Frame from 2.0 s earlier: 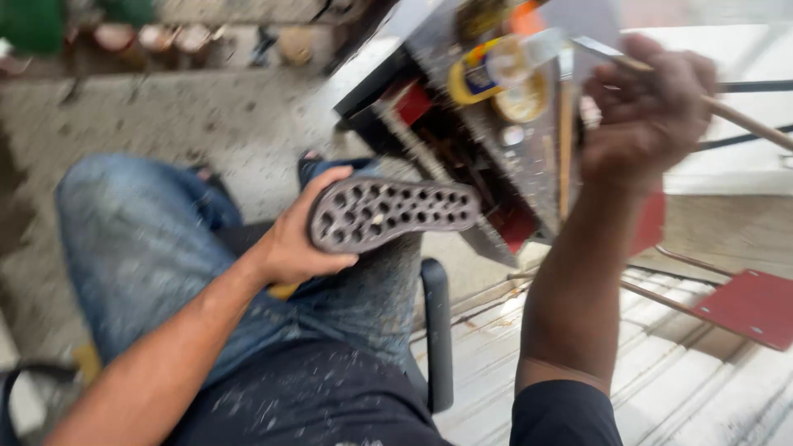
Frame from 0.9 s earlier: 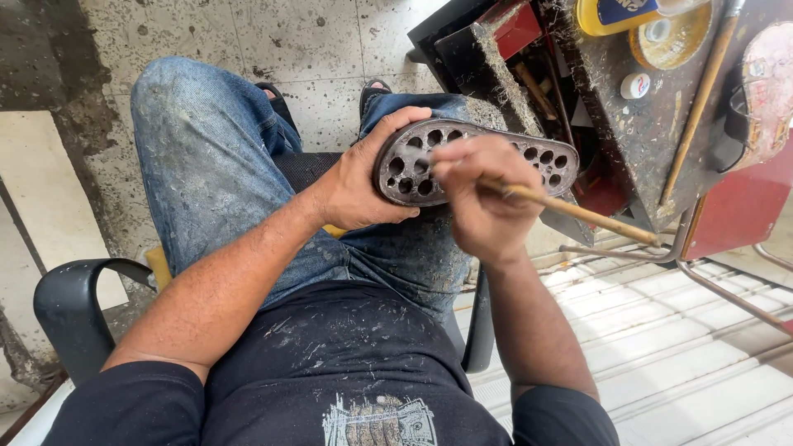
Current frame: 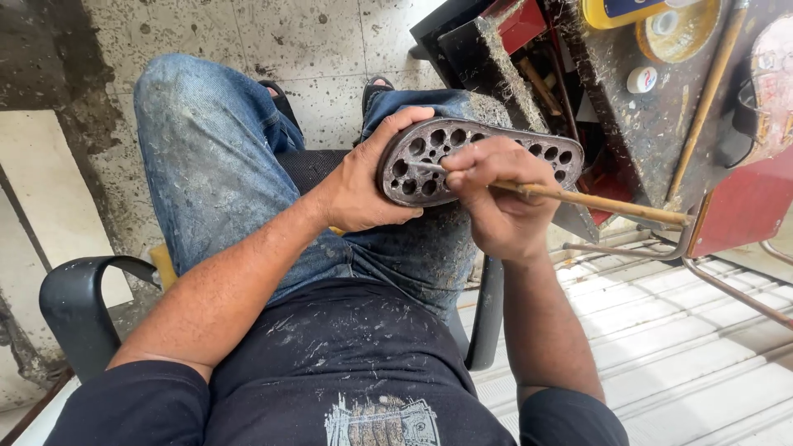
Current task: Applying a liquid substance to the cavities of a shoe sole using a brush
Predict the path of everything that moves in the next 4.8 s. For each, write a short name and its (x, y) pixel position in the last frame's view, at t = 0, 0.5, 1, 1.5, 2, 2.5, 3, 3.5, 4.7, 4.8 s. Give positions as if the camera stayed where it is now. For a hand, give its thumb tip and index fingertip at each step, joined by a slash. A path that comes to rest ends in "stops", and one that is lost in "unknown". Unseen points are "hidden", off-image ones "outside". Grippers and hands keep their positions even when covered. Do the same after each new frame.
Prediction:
dark brown shoe sole with round cavities: (478, 154) (481, 156) (480, 152) (481, 154) (477, 157) (475, 159) (477, 158) (486, 147) (434, 235) (438, 232)
thin long wooden-handled brush: (551, 193) (541, 198) (533, 206) (548, 204) (587, 195) (577, 195) (568, 195) (560, 200) outside outside
left hand: (424, 213)/(432, 110) (425, 212)/(433, 108) (424, 213)/(432, 110) (430, 214)/(433, 108) (426, 212)/(435, 110) (424, 212)/(433, 110) (429, 210)/(432, 105) (433, 209)/(435, 103) (424, 222)/(465, 184) (435, 213)/(469, 190)
right hand: (452, 175)/(471, 189) (439, 196)/(456, 209) (436, 172)/(450, 194) (450, 175)/(463, 194) (490, 154)/(502, 173) (483, 147)/(497, 172) (486, 145)/(507, 164) (441, 175)/(465, 196) outside outside

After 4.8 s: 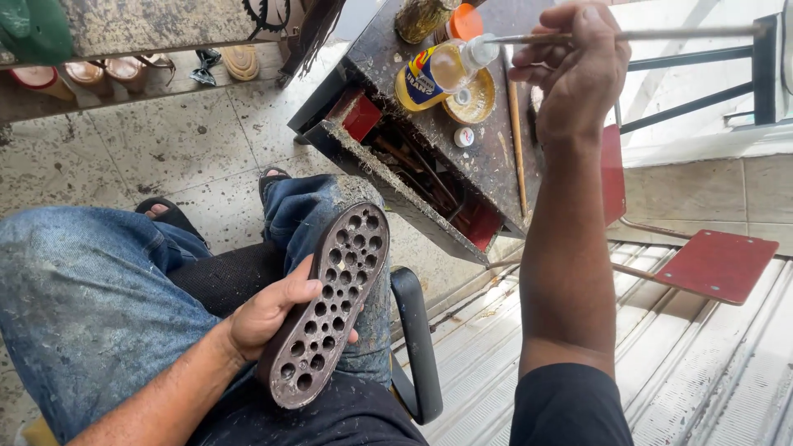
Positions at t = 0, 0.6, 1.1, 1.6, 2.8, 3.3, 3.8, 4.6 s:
thin long wooden-handled brush: (623, 35) (472, 227) (445, 227) (452, 213) (463, 220) (433, 225) (467, 209) (646, 97)
left hand: (319, 289)/(351, 257) (322, 260)/(343, 244) (333, 253)/(340, 243) (327, 257)/(338, 244) (324, 266)/(341, 248) (325, 257)/(341, 243) (326, 260)/(347, 247) (301, 286)/(340, 268)
right hand: (587, 16)/(543, 21) (395, 216)/(410, 222) (369, 208)/(379, 224) (379, 204)/(391, 215) (390, 235)/(405, 245) (358, 214)/(376, 222) (388, 207)/(403, 218) (604, 88)/(577, 82)

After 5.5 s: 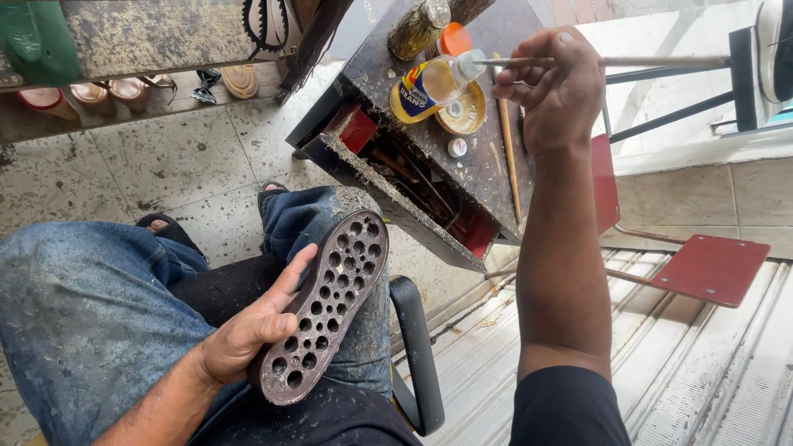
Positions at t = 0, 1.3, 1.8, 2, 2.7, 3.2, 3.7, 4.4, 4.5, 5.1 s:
thin long wooden-handled brush: (602, 61) (432, 243) (458, 234) (462, 236) (449, 235) (437, 252) (458, 233) (442, 242) (427, 249) (446, 235)
left hand: (292, 322)/(315, 250) (302, 328)/(310, 250) (315, 345)/(318, 257) (315, 344)/(317, 255) (313, 341)/(317, 255) (314, 341)/(317, 255) (317, 341)/(316, 256) (314, 337)/(318, 253) (324, 338)/(324, 249) (318, 328)/(323, 245)
right hand: (563, 41)/(524, 50) (365, 233)/(375, 238) (392, 236)/(406, 243) (390, 243)/(404, 247) (381, 235)/(403, 238) (380, 233)/(387, 245) (393, 237)/(411, 240) (377, 231)/(392, 241) (350, 254)/(373, 263) (373, 225)/(400, 237)

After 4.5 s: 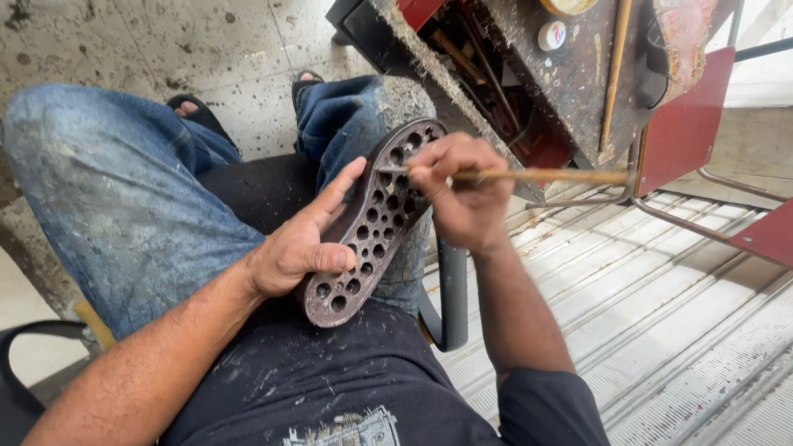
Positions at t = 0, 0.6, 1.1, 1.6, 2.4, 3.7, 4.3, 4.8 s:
thin long wooden-handled brush: (503, 175) (535, 159) (548, 167) (556, 167) (559, 182) outside (547, 166) (563, 158)
left hand: (367, 264)/(373, 158) (362, 252)/(371, 154) (383, 258)/(381, 154) (383, 262)/(378, 153) (353, 245)/(372, 164) (346, 284)/(321, 197) (340, 291)/(321, 232) (342, 291)/(325, 227)
right hand: (405, 168)/(432, 183) (439, 135)/(472, 155) (460, 161)/(482, 184) (459, 165)/(481, 179) (425, 201)/(460, 203) outside (460, 163)/(482, 166) (459, 160)/(481, 169)

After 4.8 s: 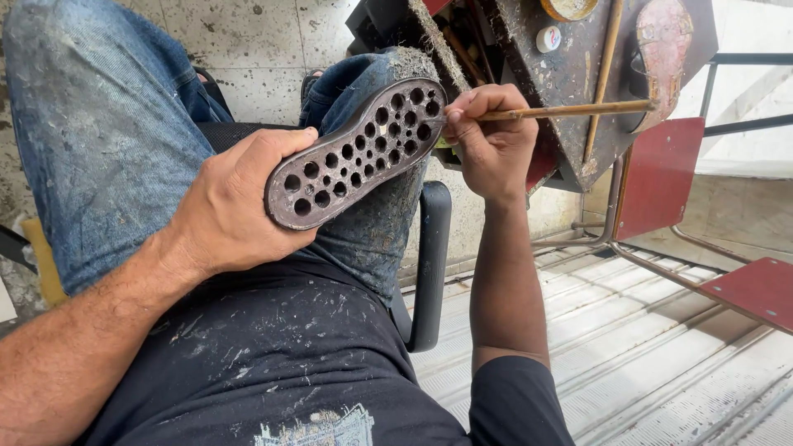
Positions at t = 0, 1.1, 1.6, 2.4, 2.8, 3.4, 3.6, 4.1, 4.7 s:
thin long wooden-handled brush: (548, 111) (524, 100) (528, 96) (545, 138) (545, 140) (513, 133) (548, 100) (550, 95) (519, 134)
right hand: (451, 108)/(471, 117) (438, 98)/(452, 107) (438, 108)/(456, 116) (459, 125)/(470, 137) (468, 120)/(480, 132) (447, 93)/(453, 110) (465, 113)/(480, 116) (459, 96)/(476, 99) (434, 127)/(449, 137)

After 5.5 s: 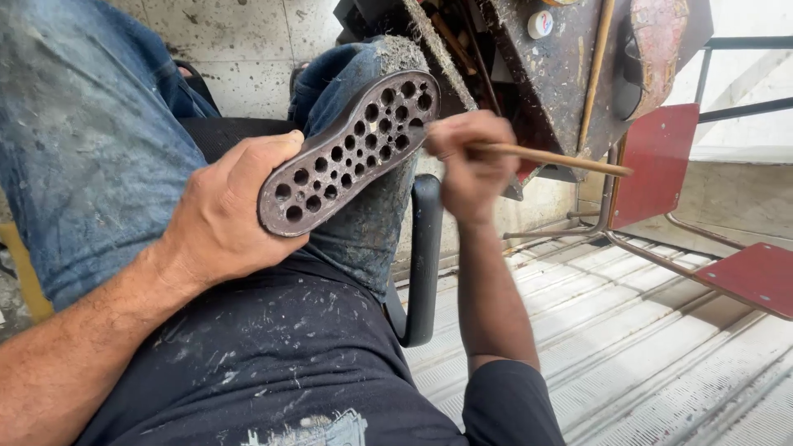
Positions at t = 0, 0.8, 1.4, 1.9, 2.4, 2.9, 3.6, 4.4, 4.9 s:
dark brown shoe sole with round cavities: (352, 152) (345, 152) (360, 140) (361, 138) (377, 125) (375, 120) (379, 136) (388, 137) (385, 134)
thin long wooden-handled brush: (523, 152) (660, 80) (496, 146) (481, 174) outside outside (718, 7) (499, 153) (513, 155)
left hand: (311, 211)/(294, 138) (302, 216)/(288, 129) (316, 204)/(301, 123) (323, 196)/(303, 126) (331, 197)/(331, 94) (325, 194)/(331, 91) (344, 197)/(338, 104) (349, 199)/(338, 129) (342, 197)/(336, 132)
right hand: (436, 128)/(449, 143) (612, 73)/(625, 66) (405, 138)/(433, 137) (380, 161)/(402, 176) outside outside outside (406, 148)/(436, 143) (423, 126)/(439, 142)

